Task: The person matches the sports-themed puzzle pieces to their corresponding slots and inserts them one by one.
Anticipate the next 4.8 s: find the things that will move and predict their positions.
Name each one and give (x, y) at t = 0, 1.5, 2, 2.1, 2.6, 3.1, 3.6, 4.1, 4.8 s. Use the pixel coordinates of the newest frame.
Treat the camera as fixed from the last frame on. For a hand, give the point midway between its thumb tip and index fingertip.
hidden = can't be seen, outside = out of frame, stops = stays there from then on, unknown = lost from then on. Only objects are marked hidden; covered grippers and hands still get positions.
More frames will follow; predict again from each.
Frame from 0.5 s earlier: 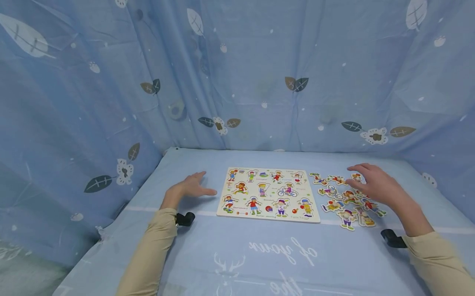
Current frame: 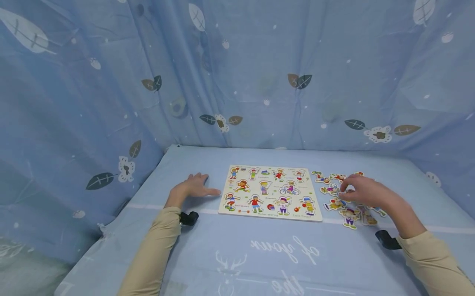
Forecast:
basketball player puzzle piece: (335, 204) (333, 204) (334, 203) (334, 202) (332, 200) (325, 200) (320, 202) (310, 205) (309, 206)
right hand: (338, 197) (334, 204) (334, 203) (334, 202) (330, 199) (322, 200) (318, 202) (311, 204) (305, 206)

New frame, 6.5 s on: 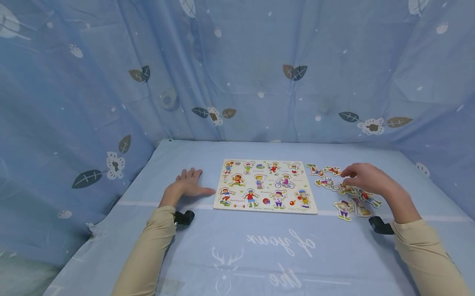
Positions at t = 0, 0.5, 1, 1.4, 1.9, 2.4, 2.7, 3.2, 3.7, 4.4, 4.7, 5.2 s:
running child puzzle piece: (349, 190) (349, 190) (346, 188) (346, 188) (344, 187) (343, 185) (341, 184) (337, 184) (333, 184) (323, 183) (320, 182) (311, 179)
right hand: (340, 181) (345, 186) (345, 190) (345, 189) (345, 189) (342, 187) (340, 186) (337, 184) (334, 184) (323, 185) (319, 183) (309, 180)

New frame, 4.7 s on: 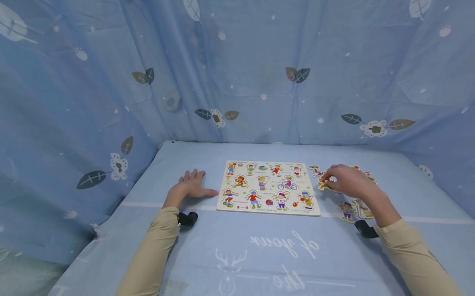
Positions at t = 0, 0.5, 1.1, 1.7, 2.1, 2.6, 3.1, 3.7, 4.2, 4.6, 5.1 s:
running child puzzle piece: (324, 183) (314, 180) (291, 179) (270, 179) (260, 176) (250, 175) (241, 181) stops
right hand: (322, 185) (312, 181) (291, 180) (269, 178) (258, 175) (246, 175) (240, 179) (238, 180) (236, 184) stops

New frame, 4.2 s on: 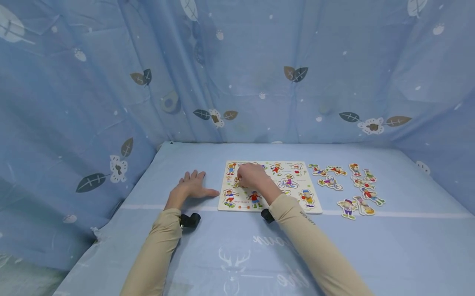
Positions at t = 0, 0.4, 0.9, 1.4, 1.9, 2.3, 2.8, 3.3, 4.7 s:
right hand: (237, 183) (237, 184) (238, 184) (254, 177) (285, 173) (311, 160) (346, 159) (361, 170) (362, 183)

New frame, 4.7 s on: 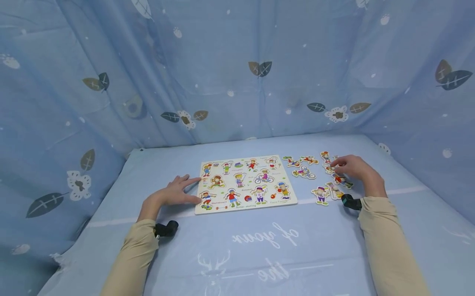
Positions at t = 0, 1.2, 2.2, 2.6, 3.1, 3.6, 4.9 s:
red-shirted child puzzle piece: (333, 169) (331, 168) (327, 164) (321, 163) (316, 163) (301, 164) (278, 162)
right hand: (332, 169) (332, 168) (326, 164) (320, 164) (315, 164) (301, 164) (278, 159)

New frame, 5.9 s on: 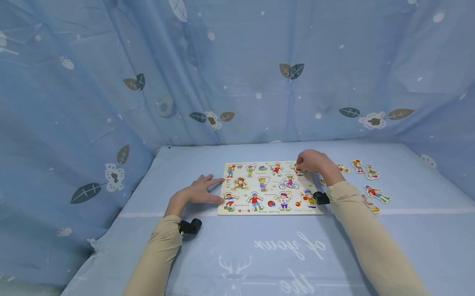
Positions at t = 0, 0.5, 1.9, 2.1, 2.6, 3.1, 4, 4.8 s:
right hand: (295, 167) (296, 168) (297, 168) (297, 168) (297, 169) (298, 167) (311, 164) (333, 165)

